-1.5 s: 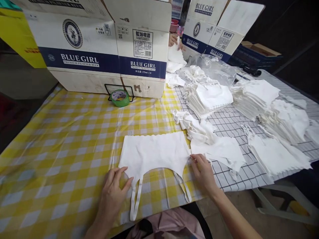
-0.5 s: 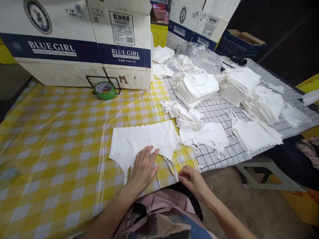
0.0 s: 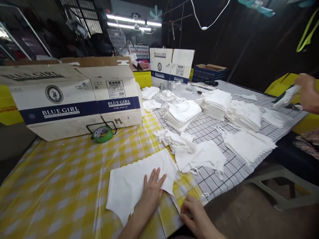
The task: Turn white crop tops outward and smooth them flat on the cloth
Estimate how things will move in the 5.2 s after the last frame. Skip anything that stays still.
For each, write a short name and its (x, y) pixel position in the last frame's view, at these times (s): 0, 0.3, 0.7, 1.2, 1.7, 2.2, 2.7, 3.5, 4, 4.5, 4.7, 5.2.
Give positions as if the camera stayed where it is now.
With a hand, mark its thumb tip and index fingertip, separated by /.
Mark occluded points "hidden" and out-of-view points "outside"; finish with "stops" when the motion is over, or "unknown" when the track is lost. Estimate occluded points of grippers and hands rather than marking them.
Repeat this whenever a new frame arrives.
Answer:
white scalloped crop top: (141, 179) (140, 178) (153, 159) (150, 155) (151, 147) (149, 144) (146, 128) hidden hidden (152, 110) stops
left hand: (158, 189)/(166, 175) (154, 185)/(163, 172) (154, 152)/(155, 155) (155, 135)/(157, 135) (147, 129)/(148, 128) (145, 128)/(145, 122) (144, 123)/(144, 118) (143, 135)/(143, 135) (147, 138)/(146, 137) unknown
right hand: (184, 214)/(184, 213) (176, 204)/(178, 201) (163, 170)/(163, 164) (160, 153)/(161, 150) (162, 140)/(158, 142) (160, 135)/(157, 135) (151, 128)/(150, 132) unknown

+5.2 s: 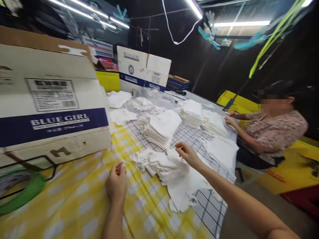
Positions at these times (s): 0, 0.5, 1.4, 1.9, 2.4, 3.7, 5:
white scalloped crop top: (183, 185) (183, 185) (185, 181) outside outside outside hidden
right hand: (177, 150)/(175, 148) (237, 195)/(232, 190) (223, 190)/(224, 194) outside (190, 206)/(189, 206) outside (126, 144)/(126, 138)

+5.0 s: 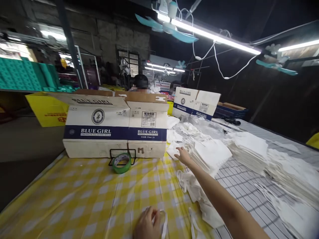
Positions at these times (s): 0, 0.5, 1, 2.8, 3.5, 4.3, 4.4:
white scalloped crop top: (173, 151) (172, 165) (156, 201) (142, 153) outside stops
left hand: (157, 210)/(158, 217) (157, 209)/(149, 198) (126, 214)/(129, 207) (93, 156)/(99, 153) outside outside/(166, 216) outside/(166, 216)
right hand: (176, 156)/(176, 152) (167, 157)/(166, 157) (163, 174)/(163, 173) (174, 142)/(171, 142) (183, 210)/(178, 211) (152, 181)/(154, 183) (154, 182)/(158, 183)

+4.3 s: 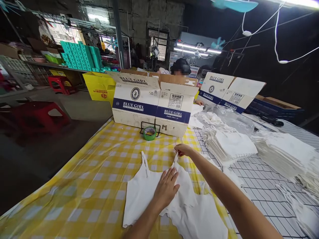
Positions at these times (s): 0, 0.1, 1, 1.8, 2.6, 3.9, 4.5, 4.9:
white scalloped crop top: (157, 191) (157, 191) (156, 191) (157, 190) (156, 192) (160, 191) (158, 191) (165, 181)
left hand: (179, 185)/(179, 172) (179, 185)/(179, 173) (178, 186)/(179, 173) (178, 186)/(179, 174) (177, 186)/(179, 174) (151, 161)/(153, 155) (134, 183)/(132, 186) (169, 165)/(166, 168)
right hand: (171, 149)/(172, 151) (173, 150)/(176, 152) (176, 151)/(181, 159) (178, 152)/(176, 150) (172, 147)/(173, 150) (182, 159)/(181, 157) (191, 181)/(193, 181) (181, 167)/(178, 167)

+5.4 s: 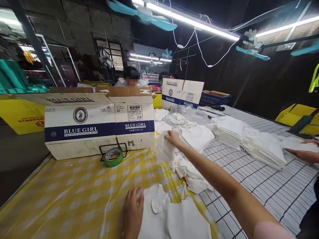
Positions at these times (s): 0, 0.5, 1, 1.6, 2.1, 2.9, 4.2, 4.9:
white scalloped crop top: (165, 147) (162, 128) stops
white scalloped crop top: (172, 218) (172, 218) (176, 229) outside outside (164, 229) (163, 215) (164, 212)
left hand: (142, 190)/(142, 186) (142, 193)/(144, 190) (145, 202)/(140, 201) outside outside (134, 231)/(128, 218) (181, 221)/(184, 200) (174, 206)/(177, 190)
right hand: (164, 134)/(166, 135) (158, 130)/(159, 128) (203, 206)/(201, 206) outside outside (189, 193)/(187, 188) unknown

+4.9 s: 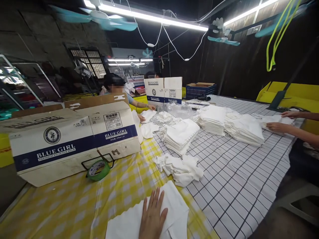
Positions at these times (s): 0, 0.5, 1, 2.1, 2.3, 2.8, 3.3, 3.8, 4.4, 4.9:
white scalloped crop top: (149, 219) (149, 233) (152, 228) (153, 229) (147, 233) (135, 205) outside outside outside outside
left hand: (163, 209)/(164, 193) (168, 210)/(167, 193) (153, 208)/(151, 191) outside/(122, 235) outside/(108, 229) (101, 218)/(99, 211) outside outside (108, 226)/(100, 213) outside

